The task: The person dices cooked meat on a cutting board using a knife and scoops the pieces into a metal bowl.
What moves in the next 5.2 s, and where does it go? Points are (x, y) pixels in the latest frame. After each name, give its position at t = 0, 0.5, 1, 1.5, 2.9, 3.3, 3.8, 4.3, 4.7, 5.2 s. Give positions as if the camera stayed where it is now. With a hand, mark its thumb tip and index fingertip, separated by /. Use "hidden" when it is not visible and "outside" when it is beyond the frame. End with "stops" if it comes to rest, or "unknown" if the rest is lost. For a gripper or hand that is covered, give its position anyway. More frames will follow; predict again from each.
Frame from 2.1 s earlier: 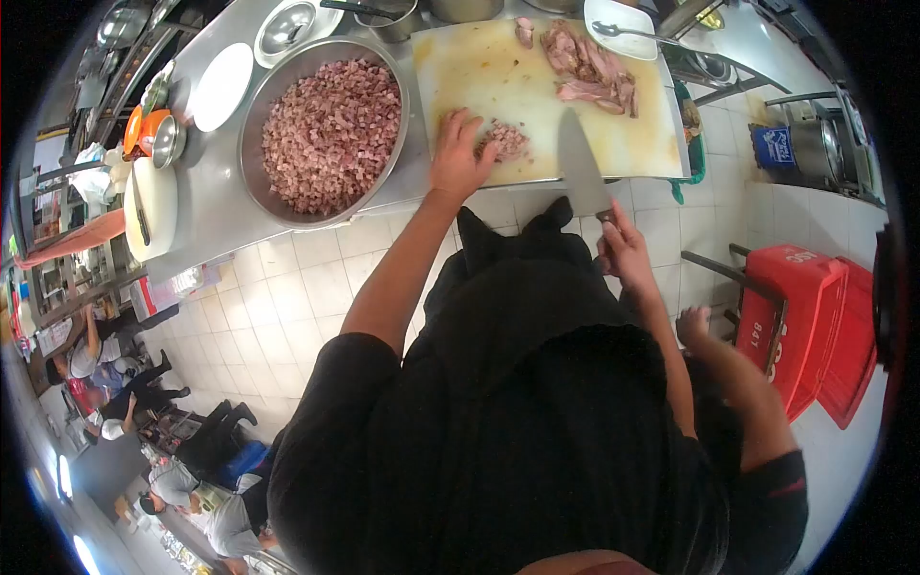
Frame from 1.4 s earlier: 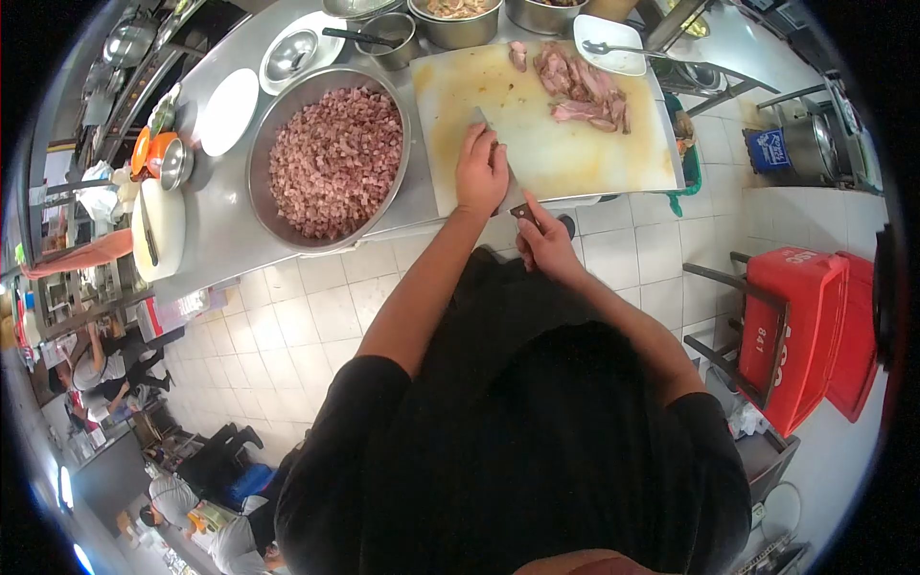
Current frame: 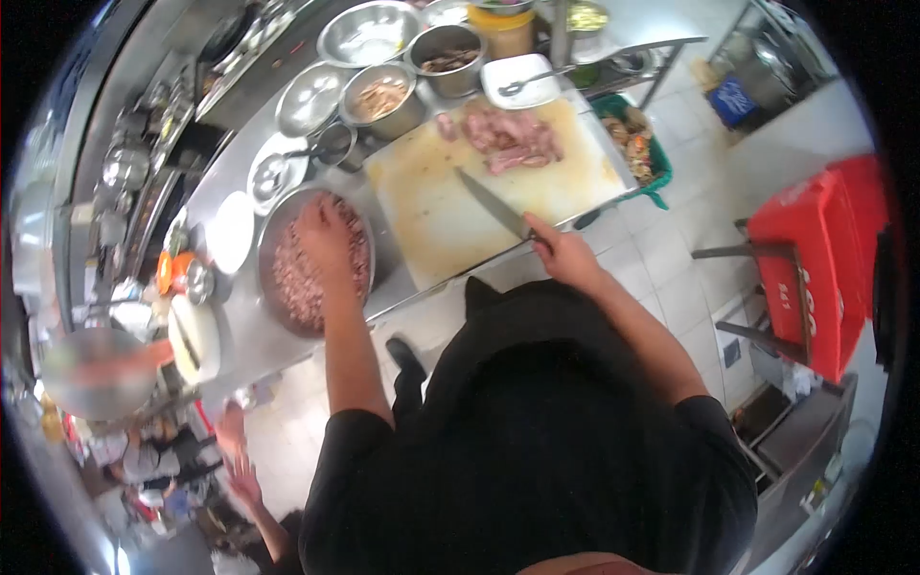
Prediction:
chef's knife with wooden handle: (497, 207) (501, 202) (472, 224) (433, 231) (535, 212) (531, 212) (533, 210) (517, 201) (506, 224) (477, 227)
small chunk of cooked meat: (447, 126) (447, 126) (447, 126) (447, 126) (448, 112) (446, 115) (460, 160) (476, 216) (469, 227) (468, 232)
left hand: (327, 201)/(321, 195) (419, 210)/(418, 197) (428, 212)/(431, 207) (370, 221)/(370, 212) (451, 117)/(441, 102) (446, 130)/(445, 126) (440, 195)/(443, 185) (468, 232)/(478, 215) (455, 236)/(455, 227) (457, 239)/(457, 230)
right hand: (539, 248)/(528, 213) (541, 231)/(531, 200) (519, 240)/(502, 217) (485, 242)/(458, 219) (577, 249)/(566, 216) (574, 251)/(564, 221) (577, 246)/(569, 216) (569, 234)/(557, 204) (562, 243)/(546, 218) (540, 243)/(513, 224)

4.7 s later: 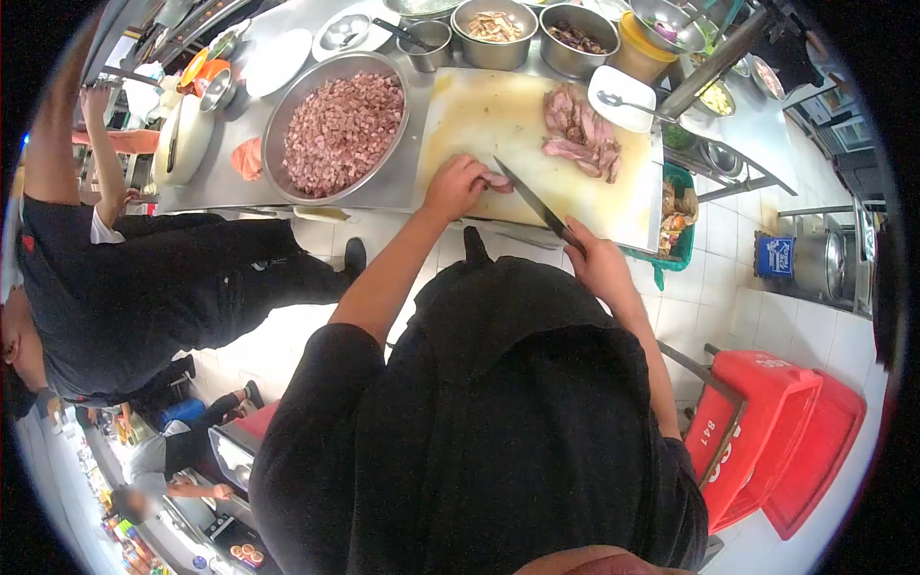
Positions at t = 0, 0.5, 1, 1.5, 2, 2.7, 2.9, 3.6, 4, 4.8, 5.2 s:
chef's knife with wooden handle: (532, 200) (506, 185) (493, 177) (484, 162) (493, 168) (481, 167) (475, 158) (469, 160) (523, 151) (543, 176) (548, 174)
small chunk of cooked meat: (496, 181) (488, 183) (485, 183) (489, 180) (484, 178) (479, 177) (479, 180) (473, 166) (482, 174) (509, 181) (508, 178)
left hand: (478, 181)/(484, 173) (478, 184)/(484, 177) (478, 182)/(484, 174) (482, 179)/(484, 174) (479, 179)/(483, 174) (476, 182)/(477, 175) (476, 181)/(478, 174) (473, 180)/(473, 177) (477, 180)/(481, 164) (488, 185)/(510, 171) (502, 184)/(509, 168)
right hand: (569, 248)/(569, 219) (551, 235)/(540, 203) (539, 215)/(522, 187) (528, 209)/(514, 178) (529, 211)/(519, 176) (520, 217)/(507, 185) (513, 206)/(502, 173) (510, 217)/(498, 184) (545, 207)/(551, 168) (556, 226)/(564, 190) (564, 224)/(571, 192)

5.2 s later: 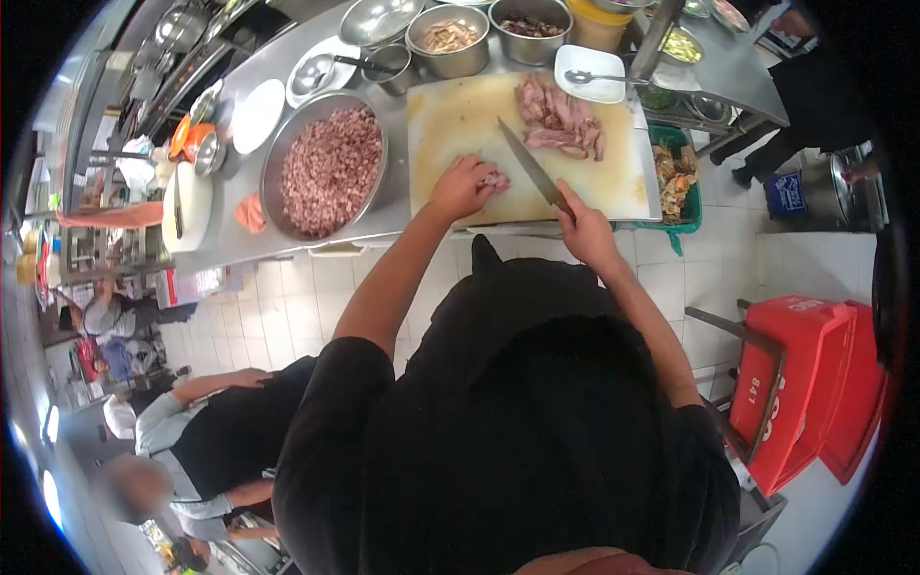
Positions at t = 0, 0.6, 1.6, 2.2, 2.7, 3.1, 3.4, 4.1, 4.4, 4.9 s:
chef's knife with wooden handle: (532, 168) (522, 163) (489, 157) (487, 146) (494, 168) (488, 165) (484, 163) (483, 156) (483, 174) (479, 169)
right hand: (559, 213)/(559, 180) (552, 215)/(550, 179) (522, 196)/(512, 165) (521, 193)/(512, 159) (527, 220)/(516, 185) (521, 217)/(509, 182) (521, 214)/(508, 177) (519, 205)/(507, 171) (523, 226)/(509, 191) (516, 218)/(503, 183)

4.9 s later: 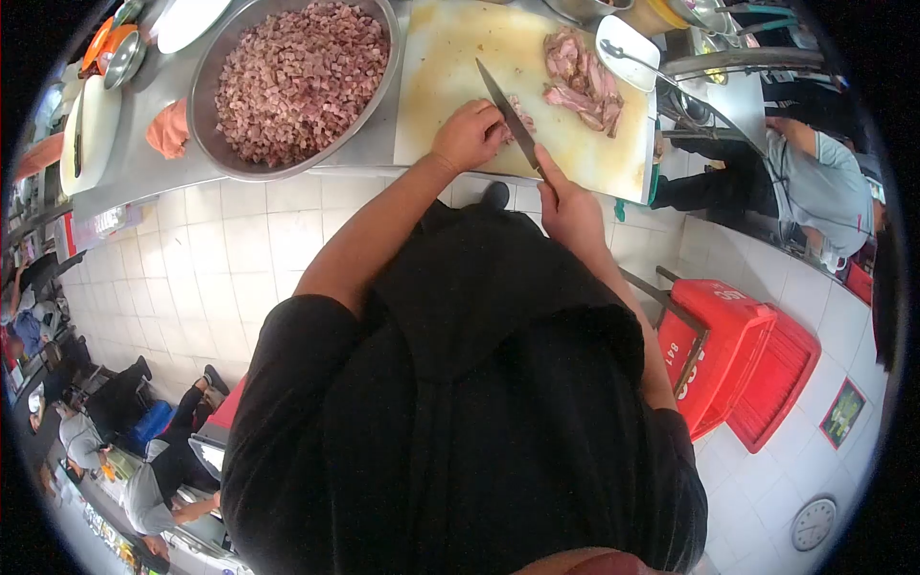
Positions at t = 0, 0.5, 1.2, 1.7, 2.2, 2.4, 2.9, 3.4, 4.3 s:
chef's knife with wooden handle: (510, 116) (500, 117) (495, 105) (492, 119) (488, 121) (485, 107) (476, 107) (484, 112) (466, 102)
left hand: (503, 130)/(499, 126) (496, 131)/(494, 128) (492, 129)/(491, 126) (487, 135)/(485, 135) (482, 133)/(481, 133) (483, 135)/(482, 134) (469, 132)/(471, 128) (471, 149)/(466, 147) (461, 135)/(459, 133)
right hand: (540, 183)/(539, 142) (531, 185)/(526, 147) (527, 165)/(524, 126) (523, 189)/(518, 149) (523, 189)/(518, 146) (518, 171)/(515, 131) (507, 171)/(503, 132) (518, 186)/(517, 146) (499, 173)/(496, 131)

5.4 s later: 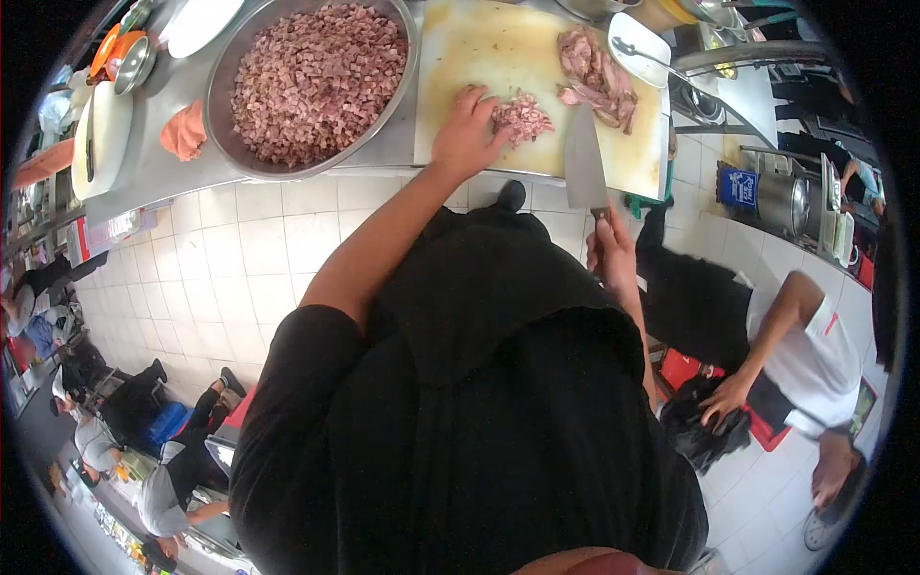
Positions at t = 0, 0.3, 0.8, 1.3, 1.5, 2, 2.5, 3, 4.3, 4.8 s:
chef's knife with wooden handle: (585, 162) (555, 160) (526, 150) (342, 67) (441, 48) (553, 112) (650, 135) (668, 139) (524, 116) (520, 114)
small chunk of cooked meat: (520, 118) (533, 117) (528, 110) (273, 67) hidden hidden hidden hidden hidden hidden
thick strip of cooked meat: hidden hidden hidden hidden hidden (592, 105) (611, 103) (602, 98) (518, 124) (516, 126)
left hand: (508, 132)/(495, 100) (544, 125)/(534, 95) (539, 107)/(541, 92) (278, 45)/(265, 30) (253, 66)/(242, 55) (367, 5)/outside (586, 103)/(595, 90) (580, 85)/(584, 80) (501, 123)/(505, 113) (503, 122)/(504, 117)
right hand: (599, 222)/(600, 200) (565, 214)/(565, 194) (524, 188)/(529, 164) (400, 145)/(397, 98) (487, 144)/(494, 96) (554, 187)/(575, 154) (633, 199)/(647, 178) (653, 203)/(668, 182) (567, 183)/(557, 144) (558, 175)/(550, 134)

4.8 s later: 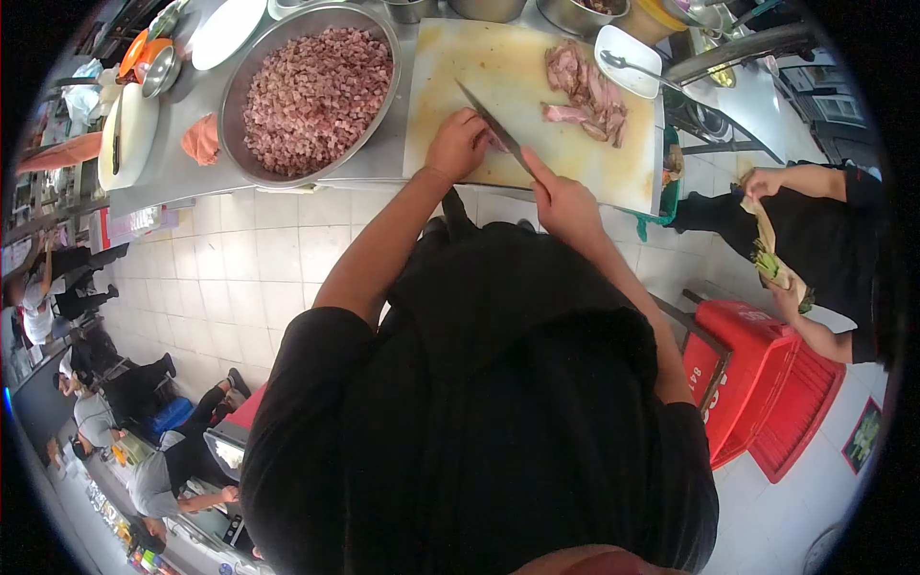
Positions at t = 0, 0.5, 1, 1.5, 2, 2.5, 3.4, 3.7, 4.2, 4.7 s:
chef's knife with wooden handle: (497, 128) (495, 115) (554, 127) (549, 142) (625, 136) (623, 142) (510, 155) (501, 148) (473, 144) (468, 140)
thick strip of cooked meat: (494, 139) (492, 137) (512, 126) stops
narrow strip of cooked meat: (565, 114) (565, 114) (565, 114) (565, 114) (571, 116) (563, 106) (469, 144) stops
left hand: (486, 137)/(487, 132) (483, 131)/(485, 124) (372, 95)/(387, 77) (392, 86)/(394, 72) (567, 125)/(572, 115) (551, 104)/(552, 98) (452, 152)/(465, 140) (451, 150)/(459, 144) stops
right hand: (535, 187)/(526, 146) (526, 168)/(523, 131) (574, 190)/(580, 155) (573, 199)/(571, 164) (619, 209)/(641, 179) (617, 214)/(632, 186) (551, 207)/(544, 174) (547, 202)/(537, 167) (533, 187)/(509, 157) (530, 191)/(508, 157)

